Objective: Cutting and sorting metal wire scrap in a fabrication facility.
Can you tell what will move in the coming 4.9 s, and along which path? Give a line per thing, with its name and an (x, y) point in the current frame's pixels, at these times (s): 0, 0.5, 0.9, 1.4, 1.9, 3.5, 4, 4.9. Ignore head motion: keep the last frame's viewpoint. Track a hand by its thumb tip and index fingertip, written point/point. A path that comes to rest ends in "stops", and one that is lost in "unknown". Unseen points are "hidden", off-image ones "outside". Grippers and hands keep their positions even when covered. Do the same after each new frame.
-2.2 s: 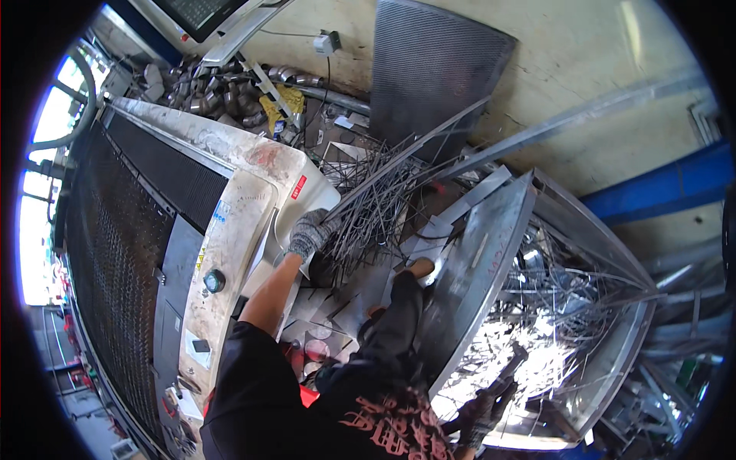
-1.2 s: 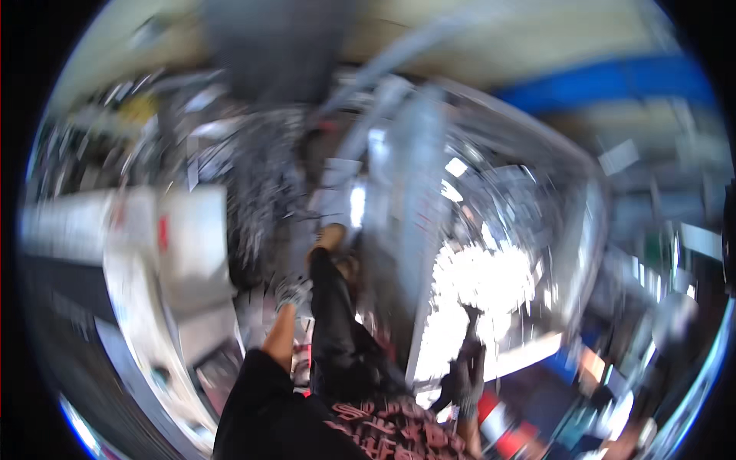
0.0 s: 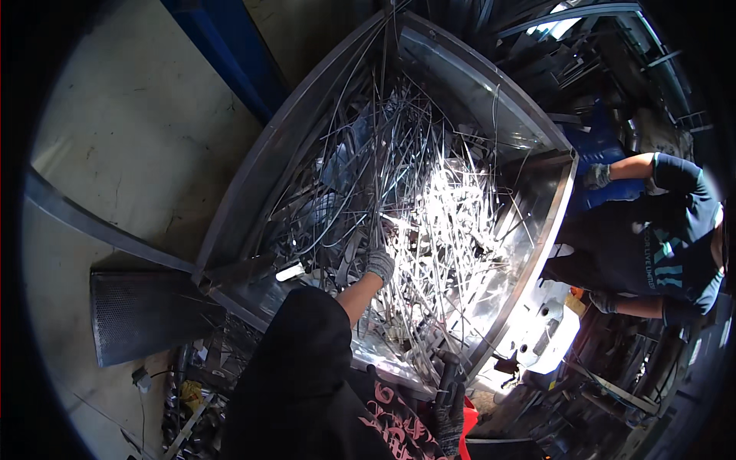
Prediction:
black plasma cutting torch: (446, 379) (461, 366) (466, 367) (464, 383) (466, 376) (368, 230) stops
bunch of thin metal strips: hidden hidden hidden hidden (352, 256) (313, 299) (314, 291) (311, 291)
left hand: (383, 266)/(381, 265) (418, 270)/(418, 267) (415, 306)/(412, 303) (389, 345)/(381, 336) (355, 310)/(344, 293) (269, 354)/(266, 353) (270, 346)/(266, 345) (267, 346)/(264, 343)
right hand: (436, 403)/(442, 388) (442, 396)/(450, 379) (447, 394)/(474, 379) (444, 406)/(471, 394) (455, 402)/(480, 384) (379, 255)/(379, 226) stops

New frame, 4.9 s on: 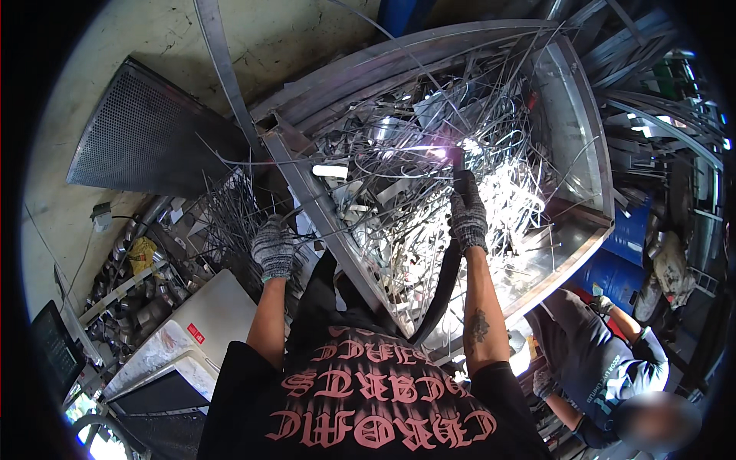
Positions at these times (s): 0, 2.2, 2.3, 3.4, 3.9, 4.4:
black plasma cutting torch: (459, 172) (457, 204) (458, 205) (462, 234) (459, 245) (459, 276)
bunch of thin metal strips: (359, 195) (354, 208) (355, 208) (250, 256) (237, 236) hidden
left hand: (281, 223)/(277, 219) (281, 221)/(276, 218) (282, 221)/(277, 217) (255, 330)/(255, 334) (238, 286)/(234, 286) (278, 123)/(281, 117)
right hand: (456, 196)/(470, 174) (452, 226)/(466, 208) (452, 227)/(465, 208) (457, 249)/(471, 230) (455, 271)/(473, 250) (447, 303)/(472, 283)

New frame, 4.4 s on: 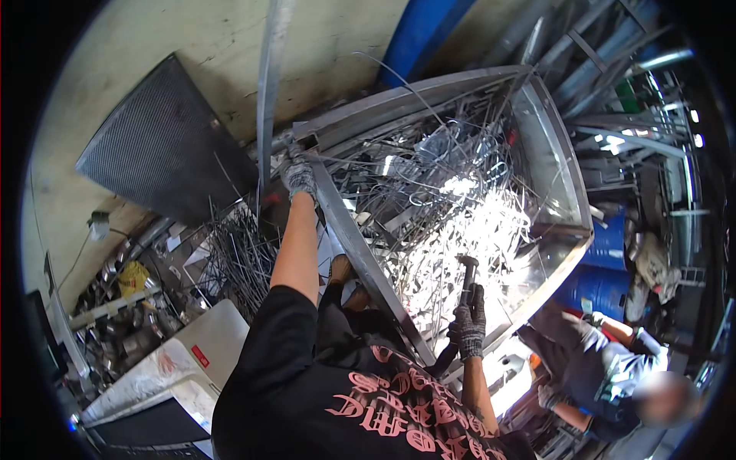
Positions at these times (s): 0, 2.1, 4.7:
black plasma cutting torch: (467, 282) (430, 209) (427, 211)
left hand: (293, 154)/(296, 149) (203, 286)/(209, 271) (219, 258)/(222, 250)
right hand: (461, 307)/(479, 287) (428, 228)/(436, 208) (423, 237)/(436, 216)

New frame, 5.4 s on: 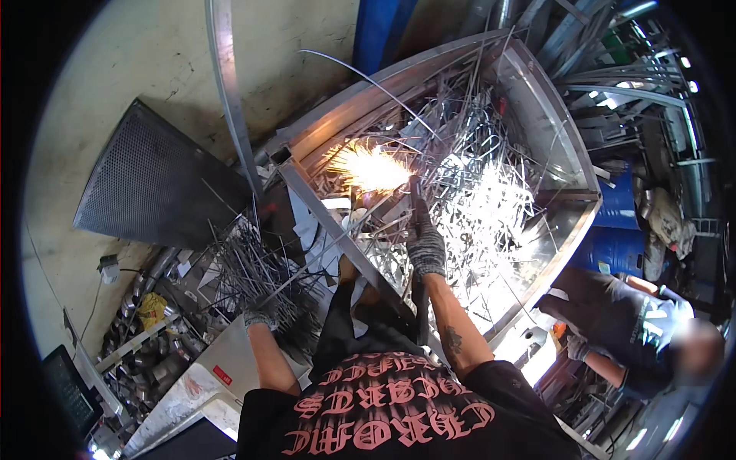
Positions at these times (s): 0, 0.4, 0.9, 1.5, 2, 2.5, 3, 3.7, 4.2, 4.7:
black plasma cutting torch: (416, 198) (416, 198) (419, 202) (455, 231) (456, 237) (495, 316) (464, 372) (471, 326) (465, 341) (476, 351)
straight narrow metal strip: (339, 238) (339, 239) (333, 243) (265, 277) (256, 301) hidden hidden hidden hidden hidden
bundle of looped metal wires: hidden hidden hidden hidden hidden (421, 187) (421, 187) (421, 187) (425, 180) (492, 188)
left hand: (229, 272)/(233, 266) (231, 275)/(235, 270) (229, 283)/(233, 279) (263, 307)/(266, 300) (260, 353)/(267, 342) (321, 261)/(317, 257) (412, 257)/(400, 245) (370, 245)/(360, 226) (384, 228)/(384, 212) (412, 202)/(408, 182)
right hand: (416, 227)/(427, 201) (412, 225)/(419, 207) (415, 226)/(423, 199) (449, 246)/(460, 229) (456, 270)/(474, 246) (482, 339)/(504, 326) (442, 390)/(467, 385) (452, 352)/(476, 339) (447, 368)/(471, 356) (457, 367)/(480, 361)

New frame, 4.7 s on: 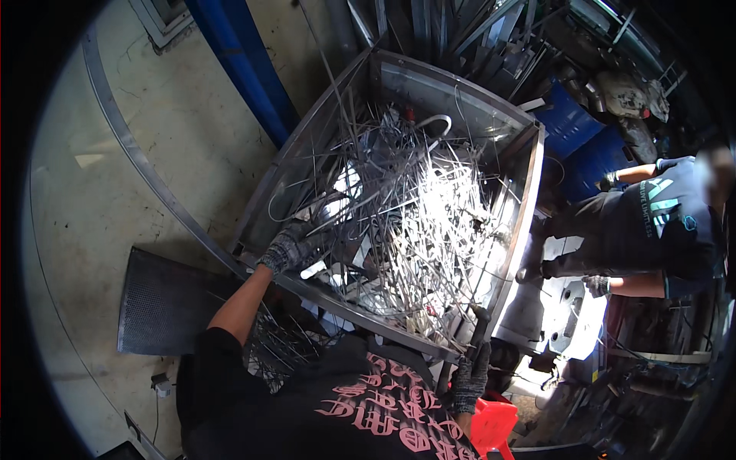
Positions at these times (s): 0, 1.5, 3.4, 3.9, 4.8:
black plasma cutting torch: (476, 336) (460, 286) (449, 301) (438, 299) (369, 231)
bundle of looped metal wires: (362, 190) (270, 190) hidden hidden hidden
long flat metal strip: hidden hidden (291, 167) (277, 174) (295, 272)
left hand: (323, 237)/(319, 225) (289, 275)/(281, 272) (250, 142)/(251, 148) (220, 144)/(228, 146) (228, 309)/(237, 300)
right hand: (463, 360)/(486, 344) (462, 316)/(472, 290) (444, 324)/(457, 313) (432, 326)/(449, 306) (369, 243)/(375, 225)

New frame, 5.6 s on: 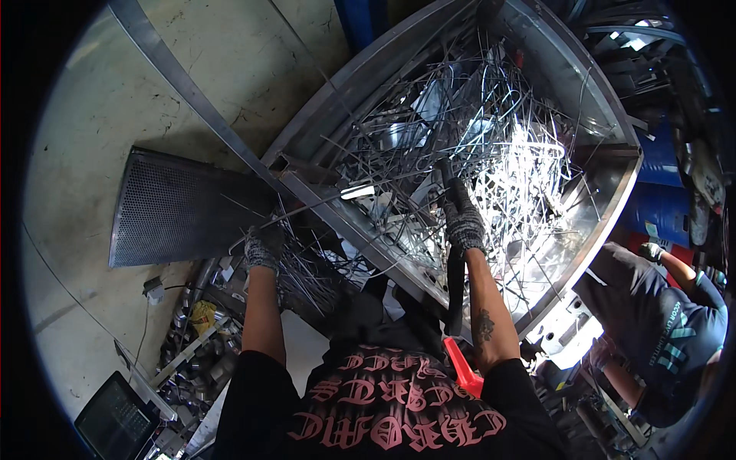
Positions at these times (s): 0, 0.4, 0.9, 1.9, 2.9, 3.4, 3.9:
black plasma cutting torch: (449, 184) (450, 186) (446, 186) (442, 178) (481, 188) (508, 220) (431, 250)
long flat metal strip: (328, 199) (327, 200) (326, 198) (327, 202) (255, 202) (257, 251) hidden
left hand: (253, 226)/(264, 217) (254, 224)/(264, 213) (252, 226)/(262, 215) (257, 228)/(266, 219) (197, 282)/(202, 266) (275, 331)/(274, 325) (343, 265)/(342, 260)
right hand: (446, 202)/(457, 181) (449, 204)/(456, 182) (445, 207)/(456, 187) (441, 201)/(452, 181) (477, 216)/(498, 195) (501, 255)/(528, 229) (442, 286)/(454, 259)

